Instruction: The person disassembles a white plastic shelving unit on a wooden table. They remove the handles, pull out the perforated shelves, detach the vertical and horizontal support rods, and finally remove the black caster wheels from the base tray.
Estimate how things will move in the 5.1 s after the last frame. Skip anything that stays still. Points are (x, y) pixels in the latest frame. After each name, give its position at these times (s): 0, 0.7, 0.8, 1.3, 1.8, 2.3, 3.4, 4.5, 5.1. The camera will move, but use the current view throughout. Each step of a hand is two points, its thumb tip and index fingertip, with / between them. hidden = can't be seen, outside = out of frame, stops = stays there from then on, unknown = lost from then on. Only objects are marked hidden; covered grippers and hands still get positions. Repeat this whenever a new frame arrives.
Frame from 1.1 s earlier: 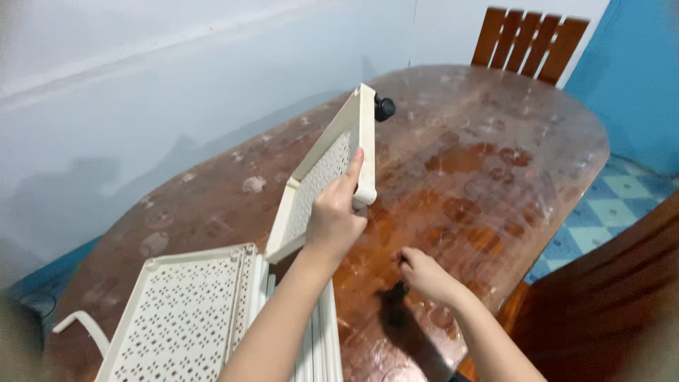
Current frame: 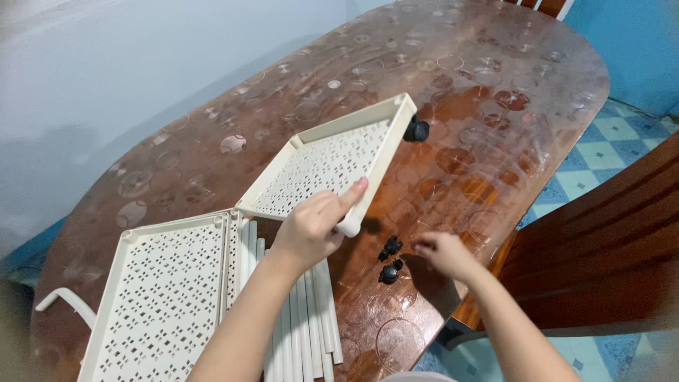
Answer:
white perforated base tray: (324, 168) (374, 168) (374, 165) (371, 164) (350, 180) (344, 193) (336, 196) (338, 199) (324, 201)
black caster wheel: (417, 131) (449, 145) (439, 148) (394, 188) (397, 196) (393, 219) (395, 216) (407, 203) (394, 228)
left hand: (340, 222)/(363, 182) (346, 239)/(351, 188) (344, 249)/(340, 180) (372, 185)/(386, 142) (368, 198)/(387, 163) (378, 210)/(387, 174) (375, 209)/(391, 174) (377, 208)/(403, 175) (380, 213)/(390, 185)
right hand: (415, 247)/(409, 243) (432, 135)/(430, 141) (422, 139)/(421, 143) (380, 180)/(387, 171) (384, 192)/(377, 199) (392, 195)/(379, 212) (389, 211)/(396, 207) (397, 204)/(396, 216) (402, 207)/(383, 218)

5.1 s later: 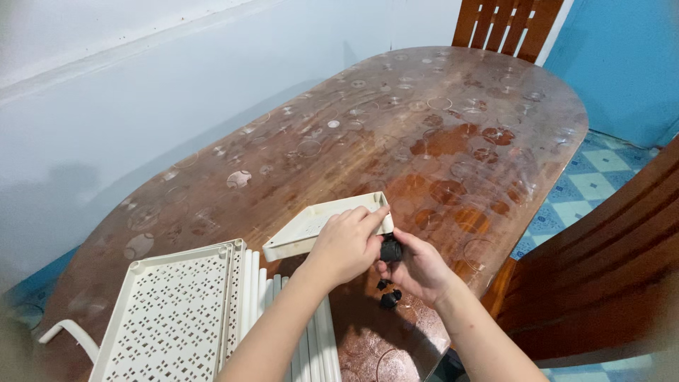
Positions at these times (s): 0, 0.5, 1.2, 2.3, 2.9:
white perforated base tray: (324, 225) (309, 226) (307, 232) stops
black caster wheel: (390, 250) (367, 253) (368, 243) (372, 244) (383, 248)
left hand: (376, 235)/(385, 208) (373, 212)/(359, 217) (369, 204)/(362, 212) (374, 204)/(368, 206) (380, 209)/(375, 210)
right hand: (398, 229)/(380, 241) (374, 231)/(360, 242) (370, 232)/(371, 239) (367, 231)/(368, 243) (374, 238)/(377, 246)

